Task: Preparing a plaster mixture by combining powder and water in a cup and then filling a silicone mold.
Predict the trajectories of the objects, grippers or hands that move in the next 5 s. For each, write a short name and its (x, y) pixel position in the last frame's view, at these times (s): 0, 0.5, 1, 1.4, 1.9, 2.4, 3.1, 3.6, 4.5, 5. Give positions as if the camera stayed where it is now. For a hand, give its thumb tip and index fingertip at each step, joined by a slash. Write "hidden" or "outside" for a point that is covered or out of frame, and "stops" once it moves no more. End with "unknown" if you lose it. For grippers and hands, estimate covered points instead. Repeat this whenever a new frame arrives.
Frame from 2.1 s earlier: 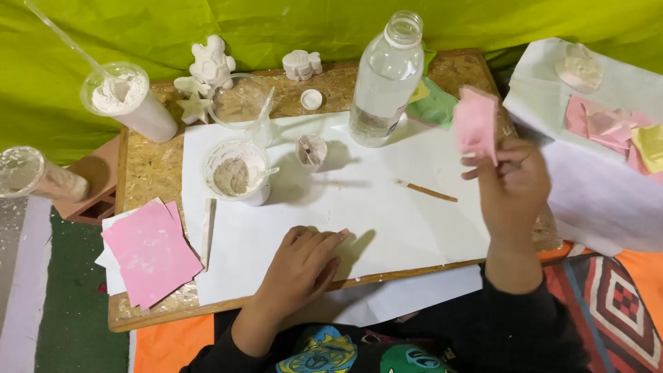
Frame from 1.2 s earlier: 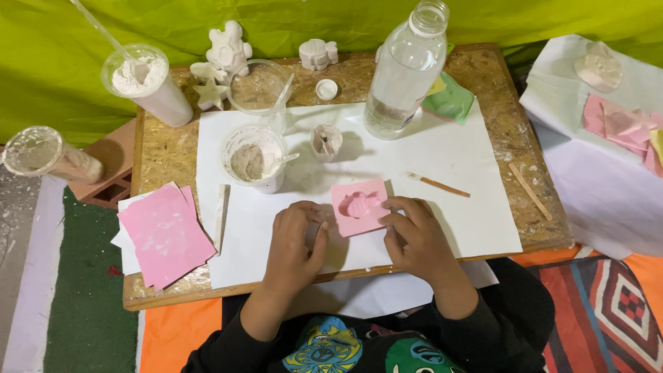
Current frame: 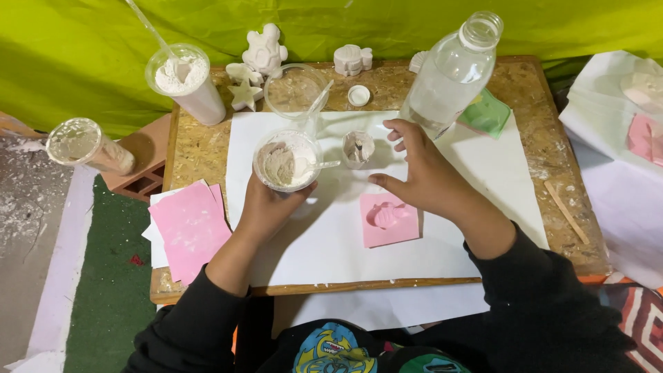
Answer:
pink silicone fish mold: (390, 219) (398, 230) (400, 235) stops
clear cup partly filled with plaster powder: (287, 165) (289, 166) (291, 168) (287, 168) (296, 169) (323, 148) (327, 157) (328, 154) (333, 151) (335, 152)
clear plastic spoon: (321, 166) (325, 167) (327, 167) (319, 167) (336, 168) (374, 145) (343, 149) (350, 145) (365, 128) (370, 130)
small plaster-coated mixing cup: (357, 149) (357, 149) (357, 149) (365, 162) (372, 176) stops
black-tipped wooden stirring stick: (358, 151) (358, 151) (358, 151) (372, 164) (386, 174) stops
left hand: (319, 183)/(279, 144) (318, 185)/(274, 146) (324, 186)/(284, 149) (319, 182)/(284, 148) (318, 182)/(280, 144) (339, 153)/(303, 118) (346, 171)/(307, 138) (345, 164)/(305, 136) (351, 172)/(309, 136) (354, 173)/(314, 138)
right hand: (374, 182)/(389, 127) (411, 215)/(399, 201) (371, 186)/(377, 119) (368, 185)/(348, 133) (378, 197)/(353, 141) (417, 171)/(407, 113) (370, 146)/(357, 151) (370, 130)/(359, 149) (393, 102)/(376, 115) (413, 100)/(394, 112)

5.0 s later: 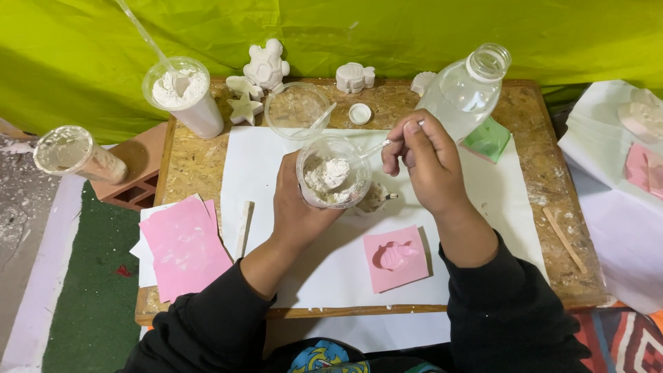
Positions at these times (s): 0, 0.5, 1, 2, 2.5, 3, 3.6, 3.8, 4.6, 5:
clear cup partly filled with plaster powder: (333, 173) (332, 173) (326, 166) (331, 175) (300, 168) (286, 167) stops
clear plastic spoon: (370, 151) (382, 148) (418, 137) (389, 151) (336, 154) (318, 148) (324, 146) stops
small plaster-coated mixing cup: (372, 200) (372, 200) (372, 200) (372, 200) (372, 200) (372, 200) (372, 200) (372, 199) (393, 177) (380, 193)
black-tipped wooden stirring stick: (387, 197) (387, 197) (387, 197) (387, 197) (387, 197) (387, 197) (387, 197) (387, 199) (414, 171) (399, 195)
clear plastic water bottle: (461, 102) (461, 102) (461, 102) (461, 102) (461, 102) (461, 102) (460, 111) (456, 111) (442, 122) (438, 130)
left hand: (351, 195)/(312, 157) (352, 196)/(313, 158) (346, 191)/(303, 153) (347, 199)/(310, 161) (332, 190)/(294, 152) (313, 202)/(271, 154) (374, 231)/(348, 183) (377, 225)/(363, 181) (404, 201)/(400, 162) (394, 218)/(384, 180)
right hand: (415, 125)/(395, 135) (442, 124)/(420, 132) (491, 120)/(466, 121) (456, 129)/(434, 135) (489, 122)/(483, 108) (431, 144)/(507, 81) (416, 137)/(495, 86) (416, 137)/(493, 88) (405, 150)/(475, 97) (405, 144)/(474, 106)

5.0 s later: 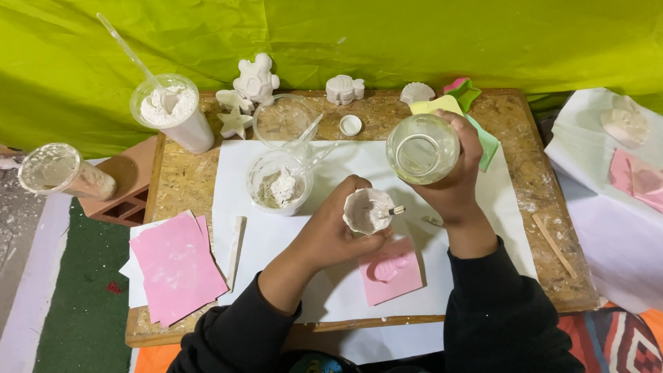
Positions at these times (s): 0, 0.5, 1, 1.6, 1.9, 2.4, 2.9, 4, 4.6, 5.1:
small plaster-coated mixing cup: (368, 211) (371, 209) (369, 207) (368, 207) (368, 207) (367, 207) (368, 205) (365, 196) (367, 200) (370, 203)
black-tipped wooden stirring stick: (386, 212) (395, 207) (395, 204) (397, 205) (397, 205) (397, 207) (397, 210) (391, 200) (384, 196) (384, 205)
clear plastic water bottle: (423, 148) (417, 157) (424, 152) (427, 153) (430, 153) (430, 153) (418, 150) (443, 115) stops
left hand: (383, 233)/(373, 196) (391, 236)/(377, 195) (390, 233)/(373, 191) (392, 234)/(374, 194) (390, 232)/(374, 193) (392, 234)/(374, 193) (394, 233)/(377, 189) (389, 211)/(374, 185) stops
right hand: (394, 157)/(458, 121) (396, 159)/(449, 137) (403, 154)/(443, 145) (406, 152)/(446, 146) (409, 148)/(450, 147) (408, 148)/(449, 146) (391, 162)/(450, 126) (437, 159)/(502, 120) (387, 197)/(383, 198) (392, 205)/(386, 209)

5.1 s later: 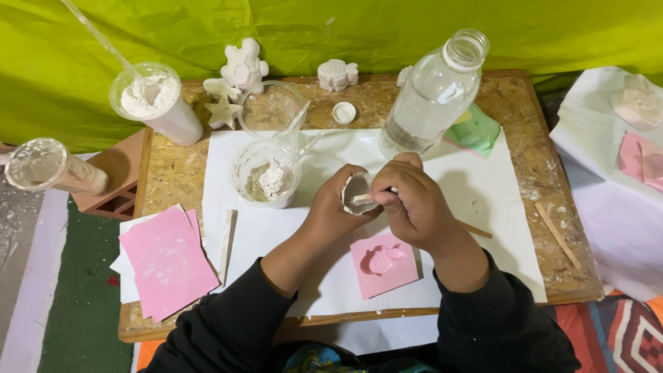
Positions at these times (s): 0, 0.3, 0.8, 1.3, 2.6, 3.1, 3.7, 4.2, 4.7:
black-tipped wooden stirring stick: (371, 197) (373, 197) (371, 192) (386, 184) (372, 207) (387, 189) (374, 186) (366, 196) (377, 192)
left hand: (379, 203)/(367, 181) (381, 205)/(370, 183) (383, 209)/(372, 182) (387, 209)/(375, 180) (388, 216)/(379, 189) (390, 214)/(378, 186) (384, 210)/(373, 184) stops
right hand: (381, 197)/(376, 200) (380, 193)/(379, 198) (380, 193)/(375, 195) (399, 182)/(394, 184) (384, 214)/(376, 213) (398, 183)/(391, 191) (381, 183)/(381, 188) (376, 195)/(374, 201) (380, 181)/(381, 190)

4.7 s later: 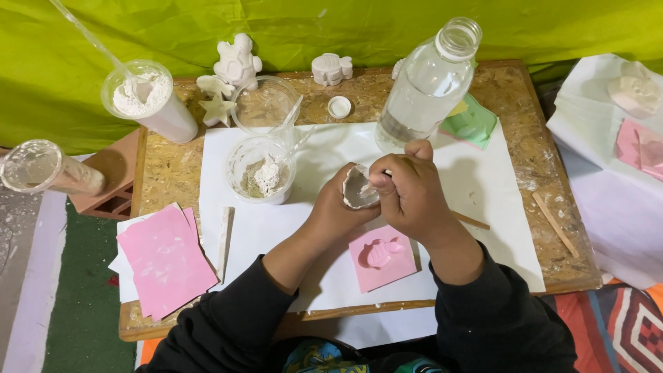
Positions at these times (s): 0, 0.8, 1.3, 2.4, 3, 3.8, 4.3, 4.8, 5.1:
black-tipped wooden stirring stick: (372, 185) (377, 178) (367, 180) (383, 177) (364, 183) (363, 191) (359, 191) (361, 182) (376, 172)
left hand: (379, 206)/(370, 183) (379, 202)/(368, 178) (387, 204)/(371, 178) (383, 199)/(370, 176) (380, 202)/(369, 179) (376, 205)/(369, 175) (376, 202)/(368, 178) (376, 200)/(367, 175) (371, 203)/(368, 168)
right hand: (375, 174)/(377, 183) (379, 166)/(382, 176) (368, 171)/(371, 179) (393, 164)/(389, 176) (374, 179)/(374, 184) (368, 188)/(371, 191) (365, 188)/(366, 193) (368, 178)/(369, 183) (382, 164)/(381, 172)

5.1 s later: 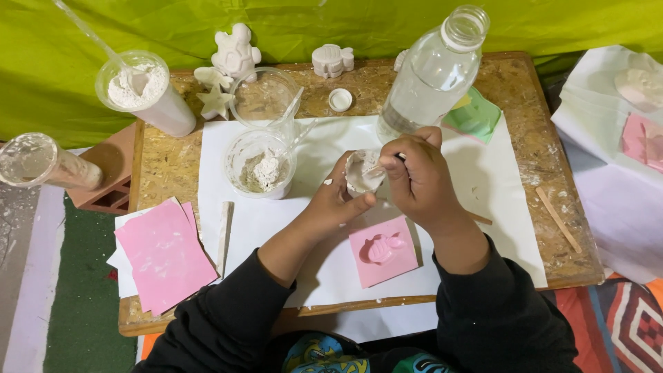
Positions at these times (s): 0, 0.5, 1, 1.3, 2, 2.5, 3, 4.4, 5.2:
small plaster-coated mixing cup: (365, 172) (361, 171) (351, 171) (354, 170) (354, 171) (353, 172) (352, 172) (353, 174) (355, 177)
black-tipped wooden stirring stick: (379, 166) (377, 167) (359, 167) (369, 168) (370, 161) (358, 170) (359, 176) (358, 179) (361, 171)
left hand: (374, 197)/(370, 161) (381, 203)/(369, 149) (366, 185)/(357, 159) (366, 184)/(359, 159) (367, 184)/(361, 156) stops
right hand: (386, 157)/(384, 165) (392, 159)/(388, 167) (365, 166)/(363, 170) (374, 160)/(373, 167) (383, 158)/(379, 162) (363, 168)/(363, 173) (369, 168)/(365, 174) (364, 172)/(363, 179) (365, 165)/(364, 172)

